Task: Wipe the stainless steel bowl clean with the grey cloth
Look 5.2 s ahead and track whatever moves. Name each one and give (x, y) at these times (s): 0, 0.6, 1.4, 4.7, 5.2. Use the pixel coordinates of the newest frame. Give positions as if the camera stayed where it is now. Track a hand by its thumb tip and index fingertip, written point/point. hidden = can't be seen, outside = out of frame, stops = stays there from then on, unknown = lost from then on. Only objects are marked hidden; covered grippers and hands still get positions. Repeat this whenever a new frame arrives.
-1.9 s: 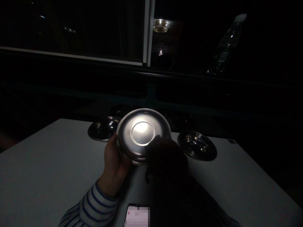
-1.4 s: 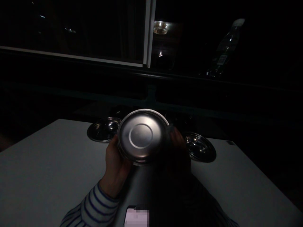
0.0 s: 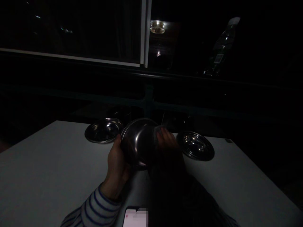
stainless steel bowl: (142, 143) (148, 146) (148, 153) (148, 156) (142, 152)
grey cloth: (159, 137) (143, 153) (156, 140) (144, 148) (139, 165)
left hand: (123, 136)/(129, 134) (128, 136)/(135, 137) (132, 135)/(140, 146) (133, 138)/(143, 152) (129, 138)/(135, 139)
right hand: (150, 154)/(149, 139) (141, 164)/(136, 151) (149, 157)/(150, 139) (142, 167)/(139, 151) (135, 170)/(124, 165)

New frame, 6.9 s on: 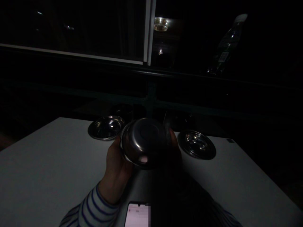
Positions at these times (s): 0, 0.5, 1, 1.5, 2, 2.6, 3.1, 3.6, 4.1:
stainless steel bowl: (145, 143) (148, 144) (150, 145) (153, 146) (153, 153) (157, 154) (151, 155) (146, 143) (146, 140)
grey cloth: hidden (156, 141) (145, 150) (144, 152) (158, 139) (166, 135) (148, 146) (138, 157) (156, 153)

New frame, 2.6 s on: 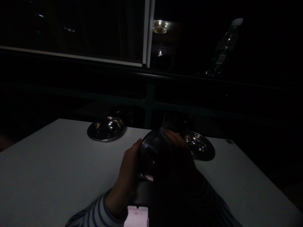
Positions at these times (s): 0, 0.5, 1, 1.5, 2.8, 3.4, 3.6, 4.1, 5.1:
stainless steel bowl: (155, 155) (150, 157) (145, 145) (145, 142) (149, 140) (152, 147) (152, 149) (153, 151) (147, 150)
grey cloth: (165, 136) (146, 147) (136, 158) (155, 154) (177, 137) (173, 133) (171, 133) (178, 152) (156, 136)
left hand: (142, 139)/(147, 147) (139, 139)/(145, 149) (129, 135)/(134, 133) (126, 136)/(133, 130) (122, 129)/(129, 127) (130, 130)/(134, 137) (134, 132)/(135, 146) (141, 133)/(143, 147) (132, 133)/(138, 137)
right hand: (163, 149)/(162, 134) (145, 168)/(140, 153) (140, 173)/(132, 163) (152, 162)/(148, 148) (168, 157)/(180, 134) (172, 149)/(173, 132) (171, 148)/(172, 131) (180, 146)/(174, 140) (150, 154)/(150, 138)

